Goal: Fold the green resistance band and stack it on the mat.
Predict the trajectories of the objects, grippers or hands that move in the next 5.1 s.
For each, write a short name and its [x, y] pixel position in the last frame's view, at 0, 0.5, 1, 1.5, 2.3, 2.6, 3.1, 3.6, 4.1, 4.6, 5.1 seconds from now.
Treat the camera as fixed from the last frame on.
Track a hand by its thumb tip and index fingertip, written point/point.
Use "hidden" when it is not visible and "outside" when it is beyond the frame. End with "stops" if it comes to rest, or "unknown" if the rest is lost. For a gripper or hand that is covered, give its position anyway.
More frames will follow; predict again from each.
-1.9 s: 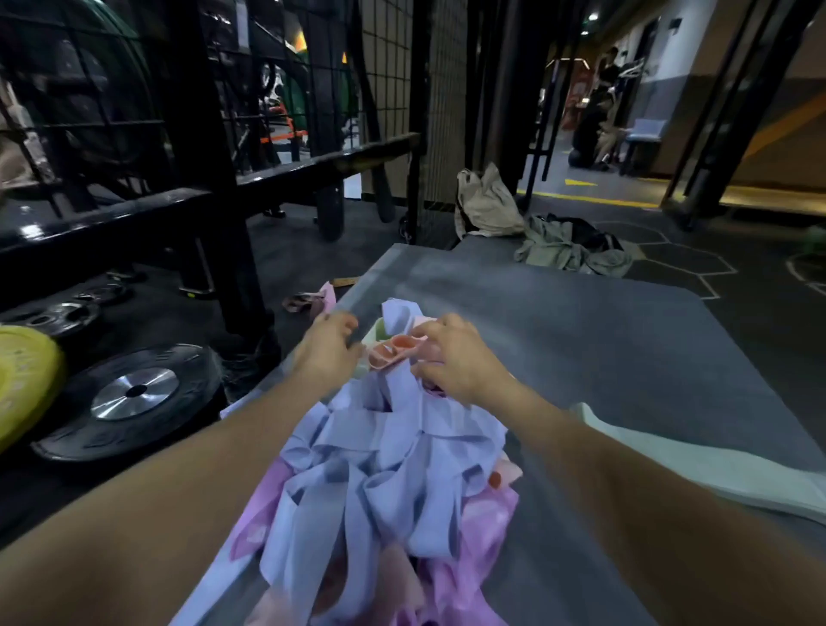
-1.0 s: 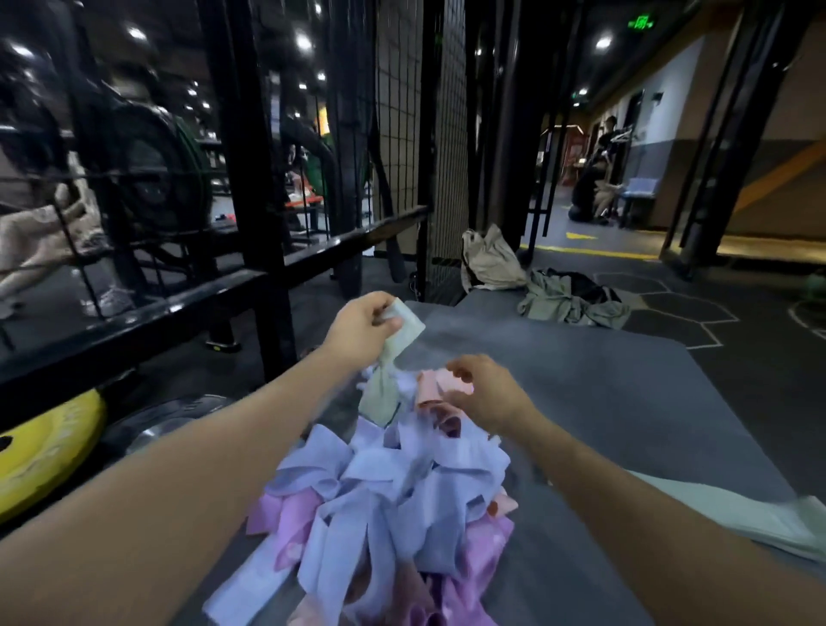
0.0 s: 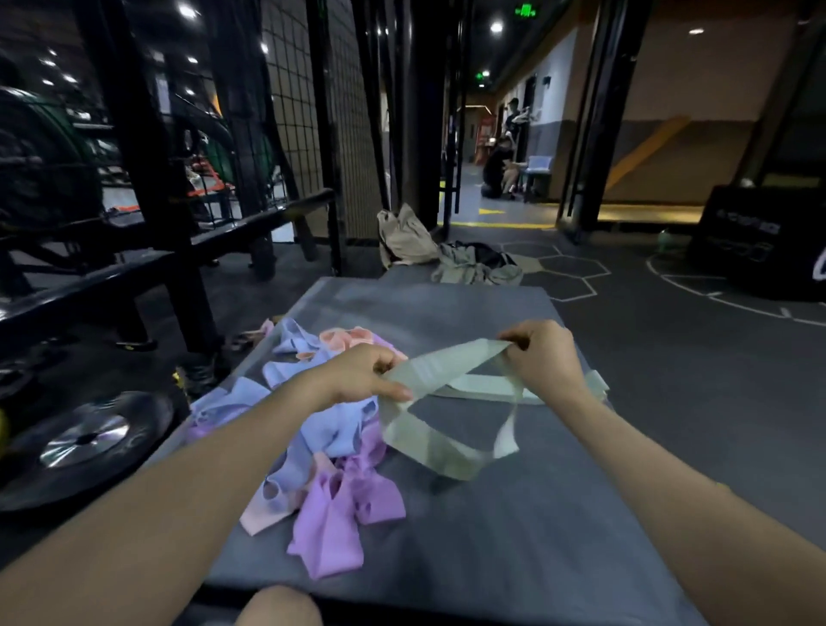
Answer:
green resistance band: [452, 400] [447, 467] [432, 479] [451, 447] [514, 375] [516, 383] [510, 384] [528, 383] [527, 381] [518, 384] [519, 384]
left hand: [414, 394]/[401, 383] [368, 437]/[369, 432] [345, 445]/[341, 431] [357, 401]/[355, 394] [439, 353]/[433, 347] [443, 365]/[443, 359] [456, 375]/[439, 354] [448, 395]/[447, 366] [450, 396]/[445, 358] [499, 406]/[496, 373] [494, 402]/[495, 372]
right hand: [515, 342]/[495, 339] [497, 451]/[488, 444] [530, 494]/[538, 487] [538, 459]/[547, 454] [594, 371]/[599, 365] [598, 374]/[601, 373] [582, 369]/[578, 352] [466, 399]/[468, 371] [468, 397]/[471, 372] [535, 405]/[535, 374] [541, 407]/[536, 371]

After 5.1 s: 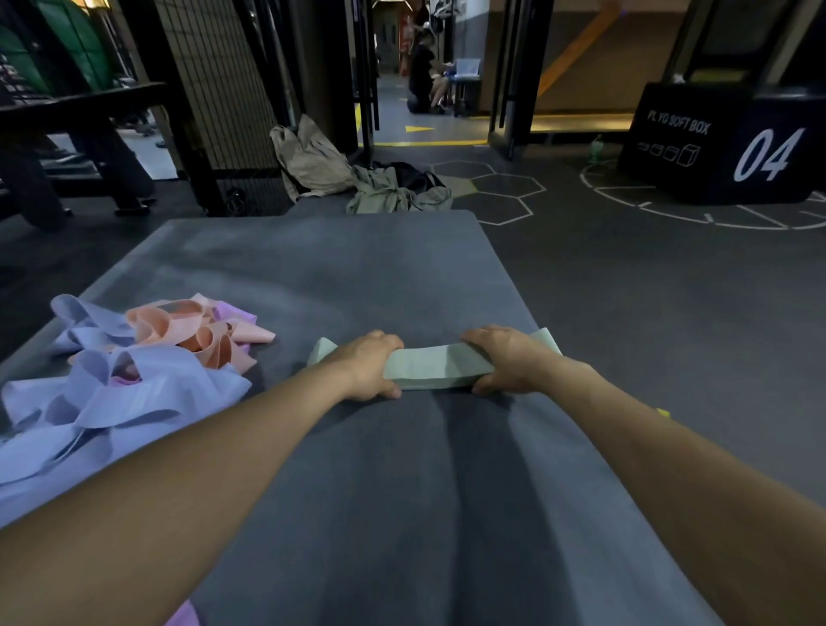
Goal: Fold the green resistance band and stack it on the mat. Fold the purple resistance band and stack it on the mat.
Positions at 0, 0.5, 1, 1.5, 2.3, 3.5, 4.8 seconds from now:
pile of pastel resistance bands: [129, 394] [129, 394] [166, 445] [171, 447] [104, 500] [59, 494] outside
left hand: [402, 390]/[403, 342] [296, 423]/[302, 380] outside outside outside outside outside
right hand: [469, 390]/[460, 335] [334, 429]/[341, 368] outside/[75, 480] [100, 503]/[125, 395] outside [20, 448]/[16, 409] outside

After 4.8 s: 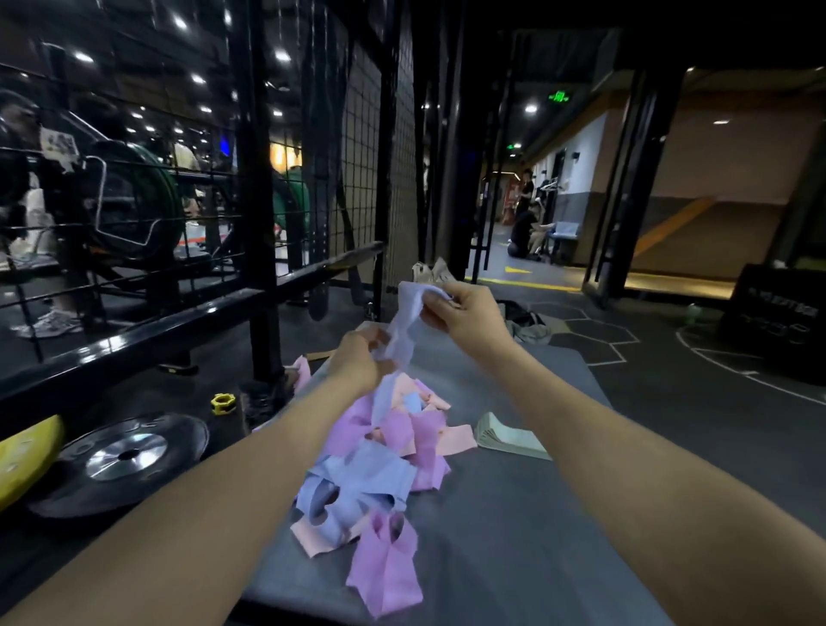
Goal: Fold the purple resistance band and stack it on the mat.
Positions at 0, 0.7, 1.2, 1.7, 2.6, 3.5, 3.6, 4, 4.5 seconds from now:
lavender resistance band: [405, 323] [438, 368] [407, 362] [429, 359] [387, 417] [399, 387] [398, 379] [411, 358] [468, 368]
left hand: [395, 360]/[384, 338] [400, 354]/[402, 357] [340, 374]/[351, 351] [368, 381]/[369, 354] [341, 411]/[342, 414] [341, 371]/[331, 369] [325, 364]/[321, 355] [349, 337]/[344, 334] [393, 334]/[395, 334]
right hand: [427, 296]/[423, 313] [471, 376]/[481, 386] [460, 372]/[454, 374] [490, 366]/[486, 361] [430, 404]/[432, 403] [456, 368]/[462, 381] [459, 359]/[466, 372] [480, 344]/[485, 352] [552, 356]/[550, 366]

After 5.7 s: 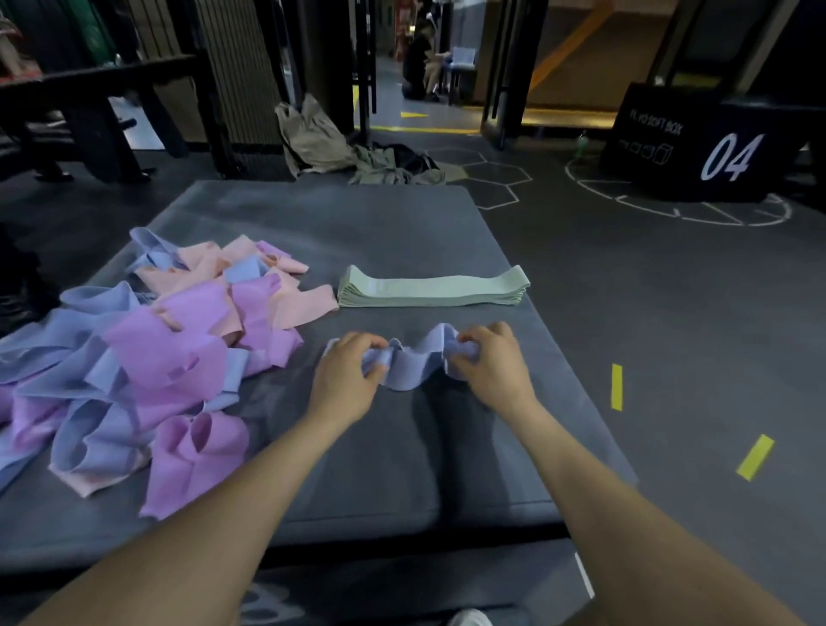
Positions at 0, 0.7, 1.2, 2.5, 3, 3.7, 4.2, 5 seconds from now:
lavender resistance band: [413, 360] [401, 371] [371, 361] [431, 343] [440, 340] stops
pile of pastel resistance bands: [155, 355] [155, 355] [155, 355] [155, 355] [155, 355] [155, 355] [155, 355] [129, 377]
left hand: [380, 362]/[383, 343] [419, 325]/[405, 352] [356, 298]/[350, 322] [311, 319]/[326, 324] [331, 327]/[330, 320] [340, 336]/[350, 330] [243, 329]/[260, 312] [113, 354]/[148, 334]
right hand: [455, 353]/[461, 345] [421, 349]/[408, 340] [404, 325]/[411, 313] [520, 333]/[525, 337] [541, 328]/[536, 326] [525, 334]/[513, 335] [319, 329]/[316, 320] [231, 281]/[237, 287]

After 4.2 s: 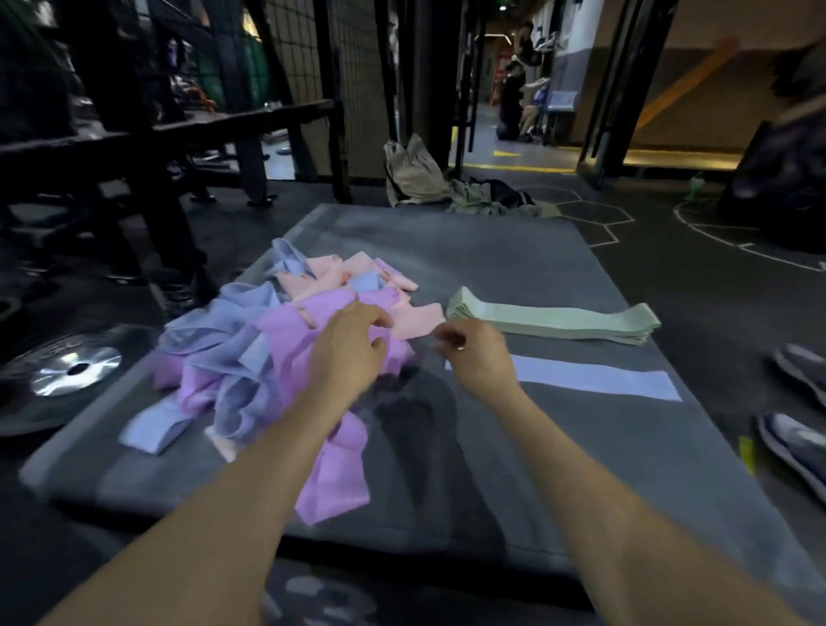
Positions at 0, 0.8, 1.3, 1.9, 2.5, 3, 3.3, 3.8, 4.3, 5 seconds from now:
lavender resistance band: hidden [305, 312] [316, 312] [341, 340] [323, 354] [286, 253] [426, 349] [585, 311] [605, 360] [580, 370]
pile of pastel resistance bands: [271, 355] [284, 364] [304, 357] stops
left hand: [373, 334]/[388, 321] [267, 341]/[294, 328] [334, 288]/[337, 299] [333, 289]/[341, 297] [342, 280]/[339, 278] [354, 154]/[360, 155] [424, 148]/[419, 137] [423, 190]/[425, 190] [456, 320]/[458, 315] [445, 348]/[443, 340]
right hand: [439, 343]/[436, 334] [372, 288]/[380, 293] [377, 294]/[380, 286] [388, 372]/[399, 349] [380, 320]/[389, 320] [366, 208]/[374, 193] [425, 203]/[427, 193] [558, 414]/[592, 413] [673, 375]/[680, 372] [678, 376]/[674, 379]

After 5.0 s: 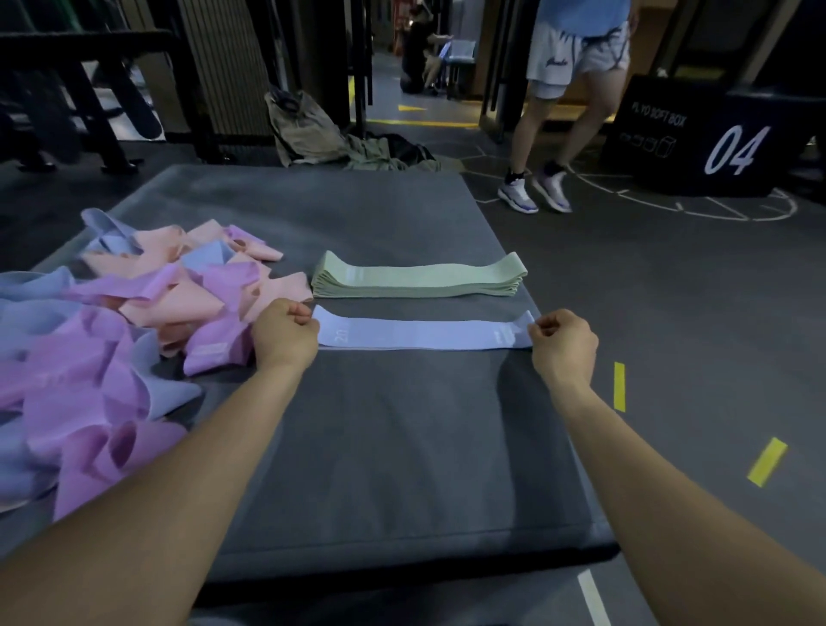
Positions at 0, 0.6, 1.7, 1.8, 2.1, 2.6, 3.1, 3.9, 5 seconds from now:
lavender resistance band: [423, 334] [421, 334] [380, 341] stops
lavender resistance band: hidden hidden hidden hidden hidden [127, 349] [53, 219] [143, 144] [120, 182]
pile of pastel resistance bands: [116, 348] [116, 348] [116, 348] [116, 348] [116, 348] [1, 369] outside outside outside
left hand: [308, 323]/[305, 314] [308, 331]/[308, 316] [291, 319]/[301, 297] [255, 312]/[264, 288] [119, 340]/[133, 317] [88, 380]/[97, 379] outside [129, 133]/[94, 117] [124, 80]/[124, 60]
right hand: [541, 322]/[538, 326] [538, 325]/[546, 322] [378, 317]/[375, 294] [337, 315]/[332, 292] [174, 352]/[186, 343] [157, 351]/[160, 349] [130, 150]/[122, 154] outside outside/[62, 7]

